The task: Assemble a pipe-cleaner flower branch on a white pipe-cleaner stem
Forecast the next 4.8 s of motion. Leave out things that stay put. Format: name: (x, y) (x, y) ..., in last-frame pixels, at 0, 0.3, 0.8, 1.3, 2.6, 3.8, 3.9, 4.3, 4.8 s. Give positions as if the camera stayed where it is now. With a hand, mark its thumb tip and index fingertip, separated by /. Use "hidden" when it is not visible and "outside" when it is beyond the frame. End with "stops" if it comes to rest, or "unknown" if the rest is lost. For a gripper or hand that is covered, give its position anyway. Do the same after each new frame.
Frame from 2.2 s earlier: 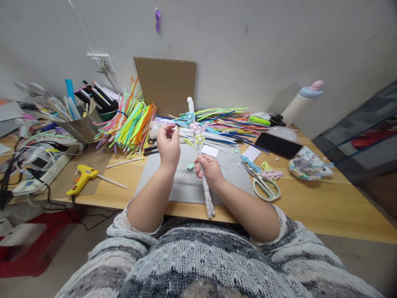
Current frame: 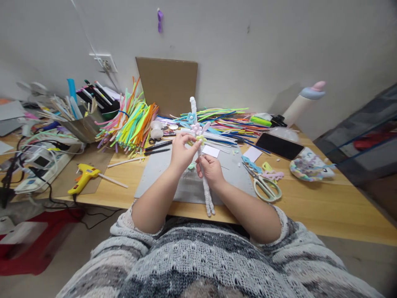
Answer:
white pipe-cleaner stem with pastel flowers: (200, 154) (202, 154) (200, 154) (201, 154) (186, 154) (183, 156) (183, 156) (182, 157) (191, 161)
mint green pipe-cleaner flower: (192, 166) (192, 166) (192, 166) (192, 166) (192, 166) (232, 139) (234, 137) (238, 135) (197, 154)
left hand: (201, 142)/(197, 142) (195, 141)/(192, 144) (199, 144)/(194, 148) (203, 154)/(202, 157) (188, 156)/(188, 158) (187, 156)/(186, 158) (187, 156)/(186, 158) (184, 158)/(186, 158) (193, 163)/(193, 163)
right hand: (200, 156)/(197, 163) (201, 155)/(198, 161) (201, 156)/(197, 163) (202, 155)/(199, 164) (212, 154)/(211, 155) (231, 138)/(238, 139) (234, 137)/(240, 138) (240, 135)/(244, 135) (197, 157)/(201, 154)

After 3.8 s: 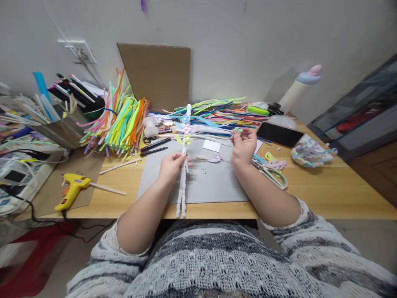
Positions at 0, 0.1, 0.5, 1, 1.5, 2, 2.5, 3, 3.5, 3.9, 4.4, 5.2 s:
white pipe-cleaner stem with pastel flowers: (184, 154) (184, 154) (184, 155) (193, 159) (196, 160) (196, 161) (196, 161) (196, 161) (199, 164) (194, 161) stops
mint green pipe-cleaner flower: (238, 131) (241, 129) (245, 127) (202, 152) (202, 152) (202, 152) (201, 152) (203, 149) (196, 154) (188, 154) stops
left hand: (189, 154)/(188, 156) (189, 154)/(187, 157) (186, 156)/(187, 156) (196, 161)/(196, 161) (200, 161)/(199, 162) (201, 162)/(200, 163) (201, 161)/(200, 162) (201, 160)/(199, 163) (204, 164)/(202, 165) (200, 160)/(198, 161) (197, 158)/(195, 161) (193, 155)/(191, 157)
right hand: (235, 131)/(242, 131) (238, 129)/(244, 130) (244, 126)/(248, 126) (201, 154)/(204, 151) (200, 155)/(202, 153) (199, 155)/(203, 153) (200, 155)/(204, 154) (204, 152)/(206, 150) (197, 157)/(198, 154) (201, 155)/(202, 159) (197, 157)/(199, 162) (193, 163)/(190, 165)

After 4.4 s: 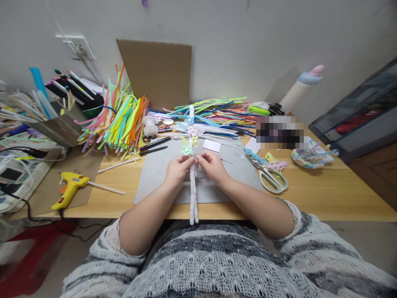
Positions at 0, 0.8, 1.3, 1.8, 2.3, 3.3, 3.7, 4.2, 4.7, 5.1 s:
left hand: (197, 158)/(195, 160) (193, 155)/(191, 156) (190, 154)/(185, 154) (190, 155)/(185, 155) (190, 154)/(185, 155) (192, 155)/(187, 154) (196, 159)/(193, 159) (195, 156)/(189, 154) (191, 154)/(188, 154) (187, 152)/(183, 154)
right hand: (197, 156)/(198, 162) (193, 162)/(190, 165) stops

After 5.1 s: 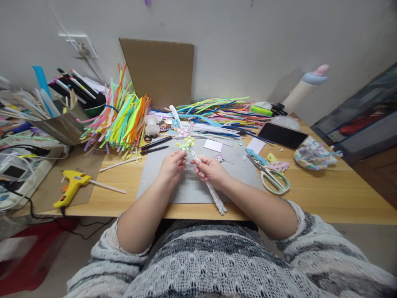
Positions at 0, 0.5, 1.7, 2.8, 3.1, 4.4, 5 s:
left hand: (188, 151)/(184, 153) (191, 152)/(188, 155) (192, 153)/(189, 156) (192, 153)/(188, 155) (193, 158)/(191, 156) (197, 156)/(198, 159) (199, 157)/(201, 158)
right hand: (195, 161)/(191, 163) (194, 162)/(191, 164) (195, 159)/(192, 163) (196, 161)/(194, 164) (197, 160)/(195, 163) (196, 160)/(198, 166) (198, 160)/(199, 167)

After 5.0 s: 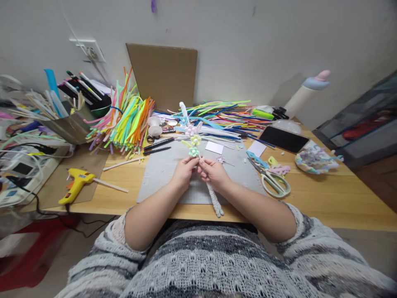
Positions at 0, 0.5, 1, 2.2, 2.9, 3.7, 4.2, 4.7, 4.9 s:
white pipe-cleaner stem with pastel flowers: (198, 158) (202, 154) (204, 154) (215, 178) (202, 146) stops
mint green pipe-cleaner flower: (194, 151) (199, 147) (201, 144) (220, 185) (201, 137) (199, 144) stops
left hand: (201, 159)/(202, 159) (206, 155)/(207, 157) (208, 154)/(207, 155) (207, 180)/(206, 183) (205, 147)/(204, 150) (204, 150)/(202, 153) stops
right hand: (199, 161)/(200, 168) (204, 157)/(201, 166) (212, 152)/(210, 157) (213, 161)/(217, 163) (208, 153)/(208, 157) (202, 145)/(204, 144) (199, 146)/(198, 143) (200, 145)/(202, 147) (200, 146)/(202, 146)

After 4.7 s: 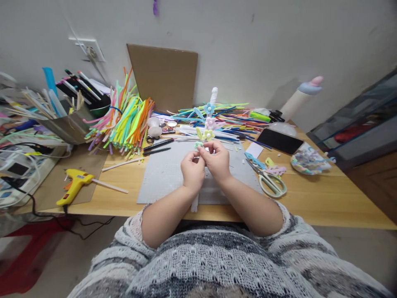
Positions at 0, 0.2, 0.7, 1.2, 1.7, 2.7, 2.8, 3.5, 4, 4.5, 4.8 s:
mint green pipe-cleaner flower: (199, 145) (197, 146) (201, 149) (201, 148) (199, 146) (200, 144) (204, 145) (207, 146) (195, 140) (197, 144) (195, 146)
right hand: (200, 146)/(203, 148) (201, 147)/(202, 147) (211, 135)/(211, 140) (211, 137)/(211, 140) (201, 154)/(197, 150) (209, 149)/(207, 151) (207, 151)/(207, 153) (205, 154)/(208, 157) (204, 156)/(201, 159) (205, 154)/(202, 142) (202, 156)/(198, 142)

